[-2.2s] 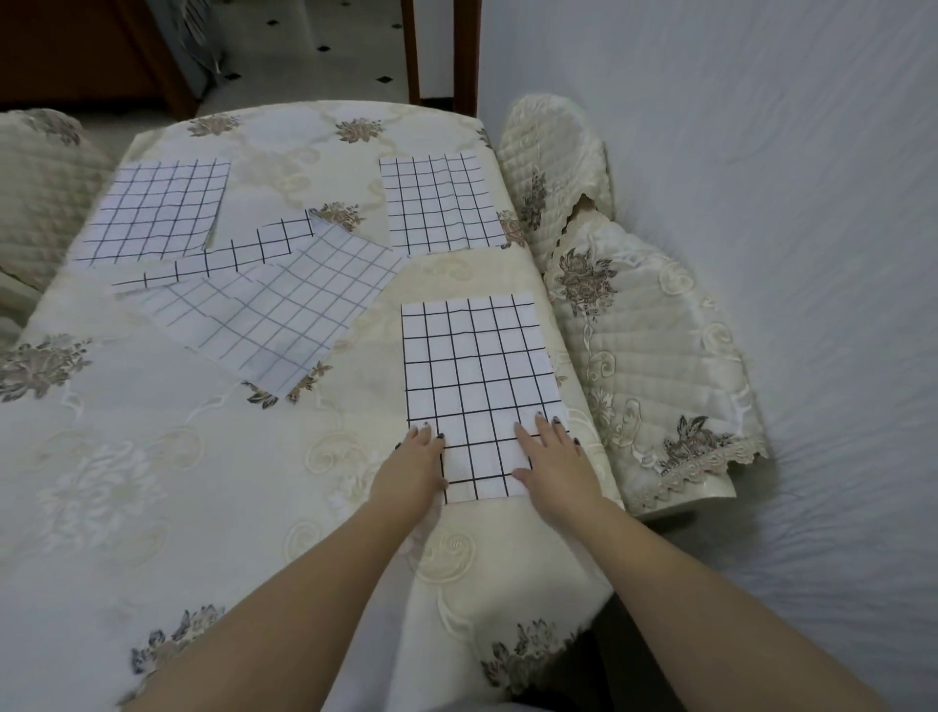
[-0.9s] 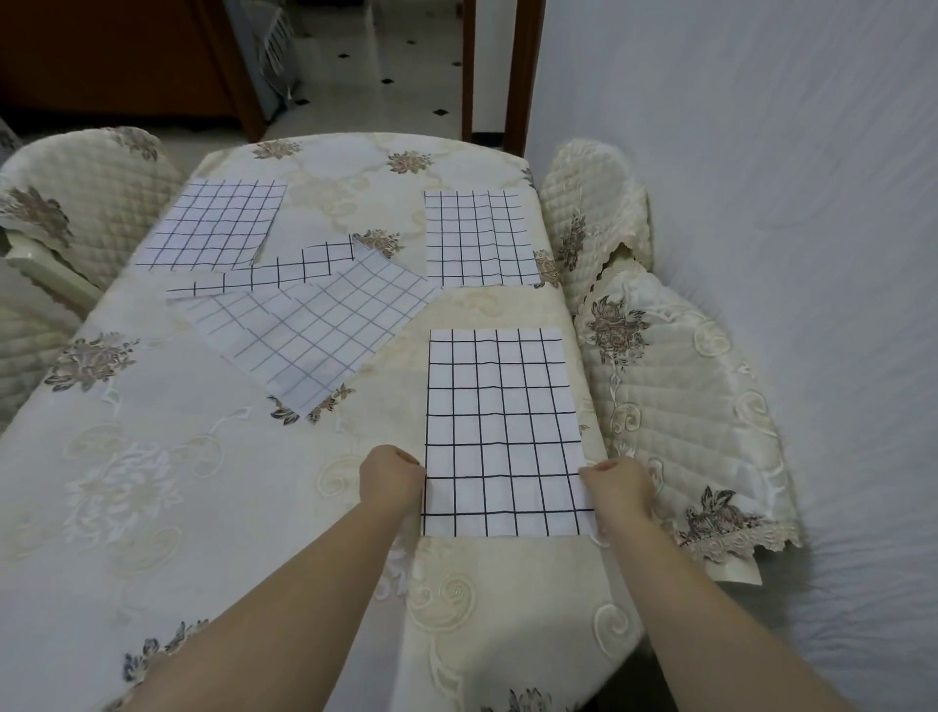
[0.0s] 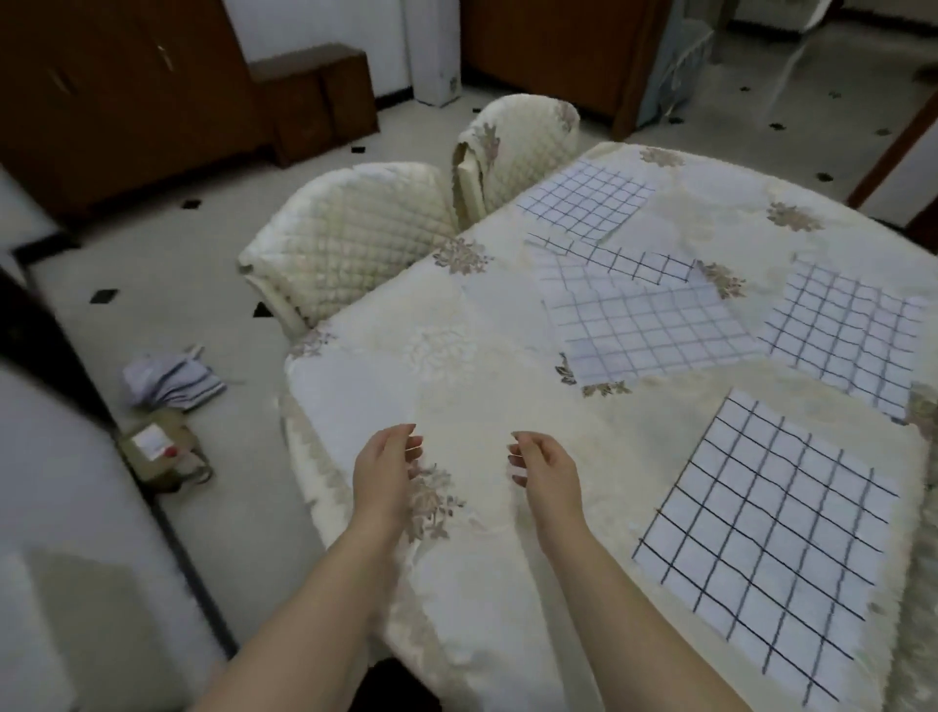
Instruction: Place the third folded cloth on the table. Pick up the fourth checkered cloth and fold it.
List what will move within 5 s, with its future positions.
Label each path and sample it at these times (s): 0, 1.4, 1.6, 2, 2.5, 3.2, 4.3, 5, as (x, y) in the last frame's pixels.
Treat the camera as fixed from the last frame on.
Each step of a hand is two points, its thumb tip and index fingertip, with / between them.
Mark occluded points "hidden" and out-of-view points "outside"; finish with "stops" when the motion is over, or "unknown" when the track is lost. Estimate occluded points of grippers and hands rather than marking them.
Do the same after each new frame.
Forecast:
white checkered cloth: (638, 316) (638, 316) (638, 316) (638, 316) (638, 316) (638, 316) (554, 306) (517, 319)
left hand: (406, 430)/(418, 430) (257, 352)/(268, 354) (283, 336)/(296, 342) (369, 303)/(381, 308) (425, 286)/(436, 295) (507, 302)/(532, 280) (466, 328)/(494, 305) (421, 347)/(451, 324)
right hand: (522, 439)/(510, 438) (341, 352)/(337, 353) (354, 347)/(349, 347) (426, 329)/(419, 327) (478, 349)/(473, 343) (527, 333)/(564, 329) (487, 350)/(527, 351) (441, 364)/(483, 364)

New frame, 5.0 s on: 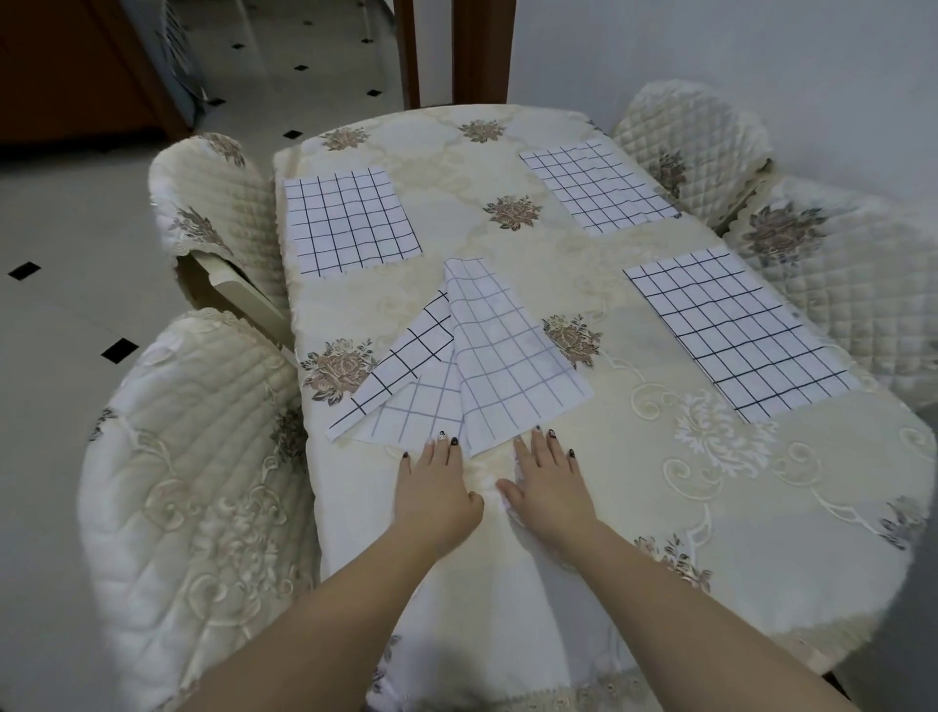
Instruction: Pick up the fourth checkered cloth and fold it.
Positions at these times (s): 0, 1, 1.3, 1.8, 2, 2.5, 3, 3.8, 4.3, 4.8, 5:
white checkered cloth: (466, 367) (461, 383) (461, 387) (463, 383) (466, 378) (475, 349) (490, 339) (503, 337) (507, 338) (504, 361) (511, 361)
left hand: (471, 484)/(452, 433) (362, 442)/(331, 405) (336, 439)/(334, 407) (328, 395)/(335, 407) (350, 371)/(355, 385) (440, 369)/(439, 368) (471, 380)/(471, 363) (496, 379)/(503, 377) (513, 392)/(522, 383) (418, 444)/(427, 441) (432, 455)/(442, 469)
right hand: (501, 474)/(521, 430) (555, 396)/(582, 375) (557, 396)/(571, 398) (574, 387)/(576, 392) (572, 379)/(567, 375) (493, 382)/(496, 379) (482, 386)/(482, 385) (510, 379)/(508, 376) (526, 372)/(514, 382) (552, 383)/(555, 383) (566, 384)/(568, 385)

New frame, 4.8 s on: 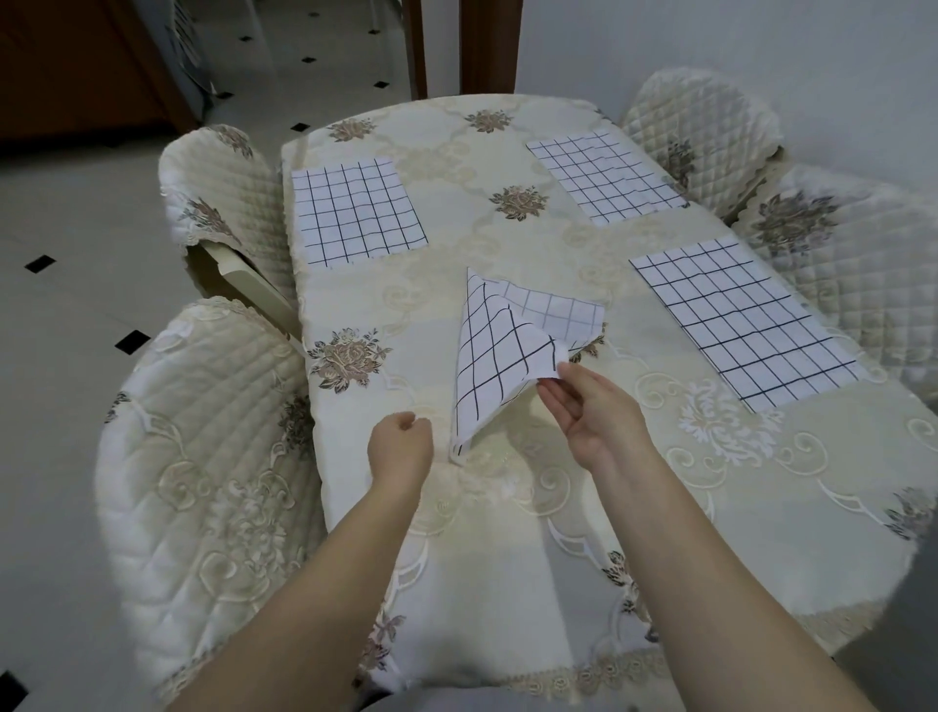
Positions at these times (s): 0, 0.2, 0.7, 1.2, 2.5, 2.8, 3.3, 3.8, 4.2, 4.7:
white checkered cloth: (509, 349) (515, 350) (545, 361) (545, 361) (377, 204) (400, 290) (404, 400) (407, 430) (416, 441) (423, 445)
left hand: (423, 430)/(431, 428) (436, 442)/(446, 455) (507, 448)/(535, 454) (463, 400)/(462, 404) (246, 137)/(250, 139) (286, 313)/(296, 307) (336, 475)/(343, 472) (356, 535)/(354, 538) (367, 557)/(361, 553) (348, 526)/(338, 548)
right hand: (554, 370)/(558, 369) (569, 370)/(571, 372) (622, 363)/(628, 367) (648, 387)/(658, 386) (491, 128)/(493, 124) (511, 285)/(515, 274) (520, 438)/(520, 430) (522, 484)/(525, 483) (532, 504)/(534, 502) (545, 495)/(551, 505)

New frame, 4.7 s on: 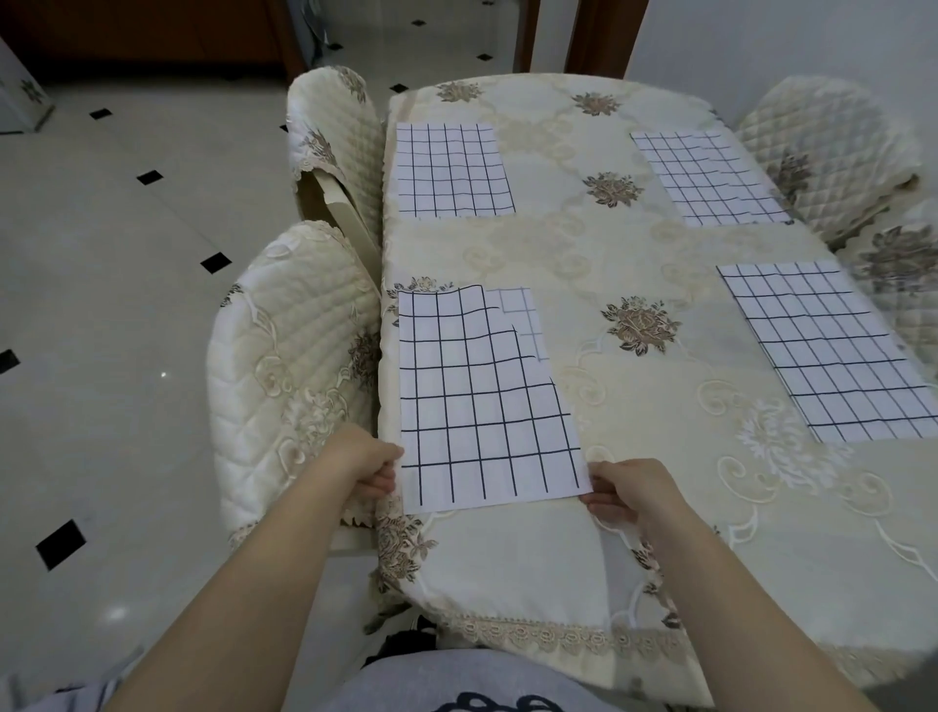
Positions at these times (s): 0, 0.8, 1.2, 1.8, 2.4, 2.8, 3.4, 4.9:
left hand: (400, 451)/(390, 466) (393, 350)/(398, 350) (478, 325)/(479, 331) (440, 360)/(444, 359) (448, 338)/(453, 344) (440, 326)/(445, 335) (449, 309)/(450, 301) (449, 439)/(439, 378)
right hand: (587, 469)/(591, 479) (527, 327)/(531, 332) (508, 330)/(510, 327) (499, 336)/(479, 337) (456, 324)/(466, 325) (513, 308)/(525, 308) (494, 308)/(488, 291) (525, 420)/(522, 380)

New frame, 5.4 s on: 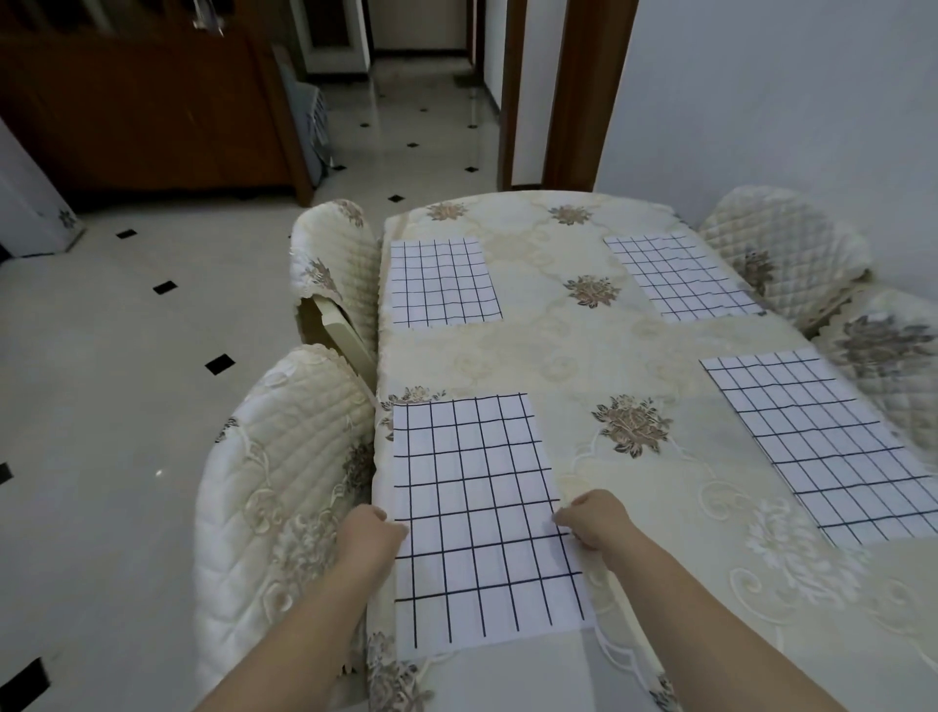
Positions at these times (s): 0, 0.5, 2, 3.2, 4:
white checkered cloth: (479, 514) (476, 510) (472, 488) (476, 469) (474, 466)
left hand: (401, 531)/(392, 522) (399, 533)/(392, 531) (406, 514)/(399, 513) (412, 495)/(411, 497) (459, 537)/(458, 496)
right hand: (552, 521)/(574, 524) (560, 520)/(571, 522) (529, 494)/(550, 495) (536, 476)/(545, 477) (472, 547)/(474, 526)

